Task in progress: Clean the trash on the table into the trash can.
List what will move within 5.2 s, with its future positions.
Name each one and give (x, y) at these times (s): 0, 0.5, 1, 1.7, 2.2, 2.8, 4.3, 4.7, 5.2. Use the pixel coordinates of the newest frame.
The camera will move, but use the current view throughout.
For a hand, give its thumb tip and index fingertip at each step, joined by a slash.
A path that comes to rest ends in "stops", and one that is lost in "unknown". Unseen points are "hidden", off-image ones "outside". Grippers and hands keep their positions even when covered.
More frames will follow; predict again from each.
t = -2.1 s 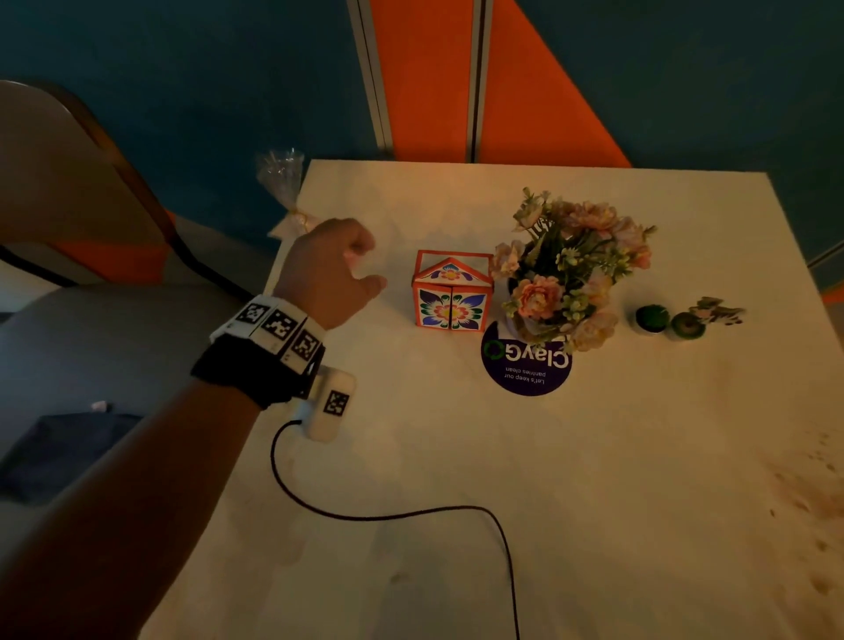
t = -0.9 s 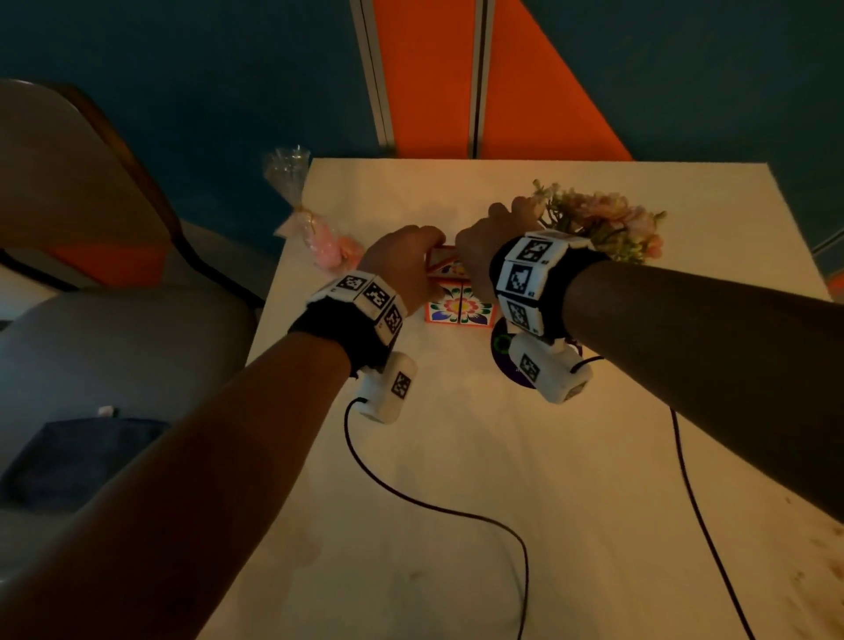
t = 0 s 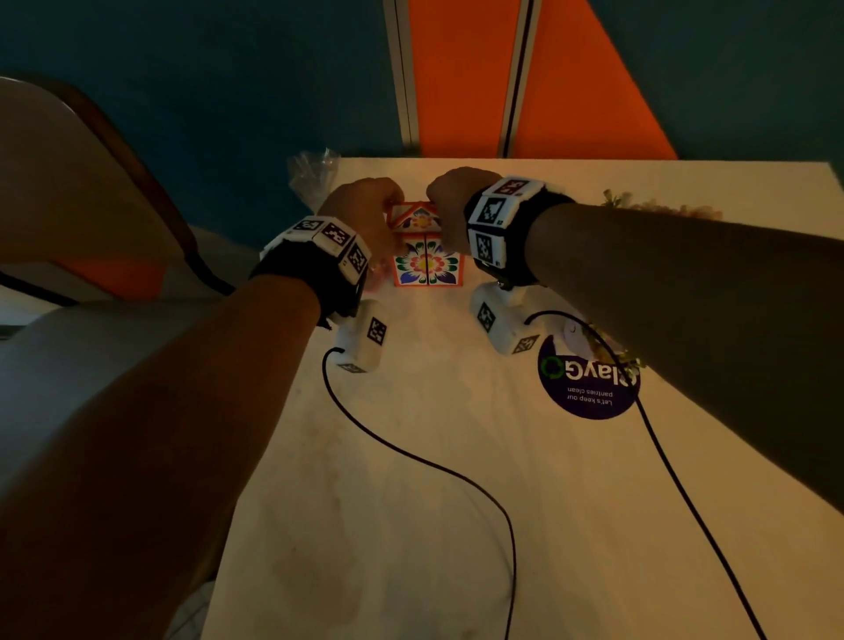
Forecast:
pot of pink flowers: (646, 218) (646, 218) (646, 218) (573, 256) (532, 225) (528, 219) stops
small green succulent candle: (729, 330) (729, 330) hidden hidden hidden hidden hidden hidden (661, 317)
left hand: (405, 248)/(401, 202) (408, 209)/(396, 164) (577, 377)/(542, 309) (556, 328)/(531, 303) (514, 291)/(497, 264) (515, 277)/(500, 259) (610, 294)/(610, 269) (585, 285)/(585, 258) (600, 290)/(608, 250)
right hand: (445, 252)/(444, 222) (508, 184)/(490, 142) (733, 358)/(724, 294) (595, 332)/(593, 268) (577, 236)/(587, 254) (570, 224)/(556, 238) (723, 355)/(700, 320) (721, 340)/(701, 318) (681, 330)/(664, 300)

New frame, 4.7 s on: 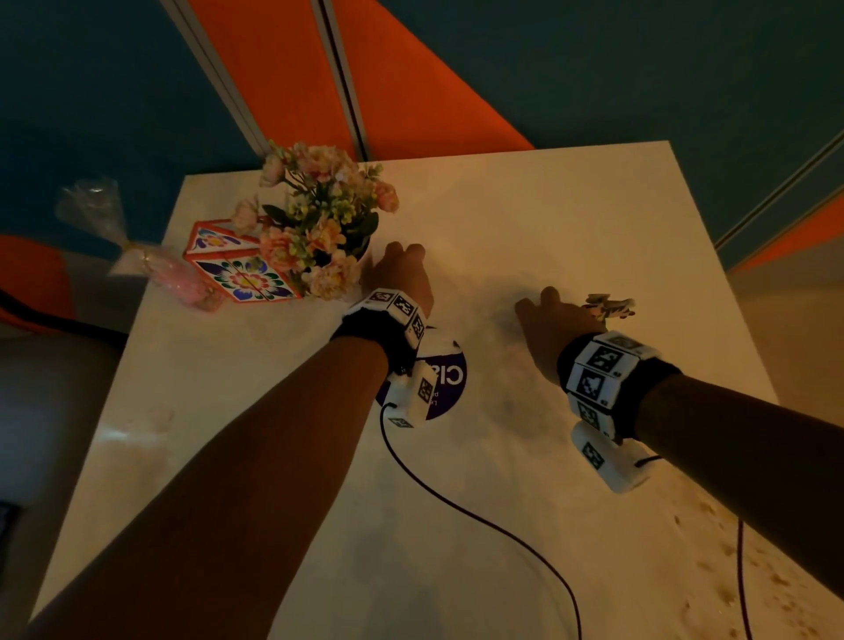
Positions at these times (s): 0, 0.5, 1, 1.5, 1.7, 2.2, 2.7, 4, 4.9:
small green succulent candle: hidden (481, 312) (447, 273) (436, 273) (448, 292) (448, 292) (459, 278) (446, 275) (446, 275)
miniature potted flower tree: (604, 310) (604, 310) (604, 310) (604, 310) (604, 310) (604, 310) (604, 310) (488, 269) (490, 268)
left hand: (413, 286)/(418, 258) (417, 291)/(426, 250) (389, 354)/(389, 350) (383, 363)/(378, 355) (396, 356)/(390, 348) (468, 343)/(456, 299) (452, 293)/(455, 270) (486, 309)/(484, 281) unknown
right hand: (537, 331)/(527, 309) (489, 325)/(479, 296) (447, 275)/(445, 264) (436, 276)/(435, 254) (443, 302)/(440, 261) (536, 380)/(536, 334) (535, 392)/(531, 373) (482, 270)/(493, 286) unknown

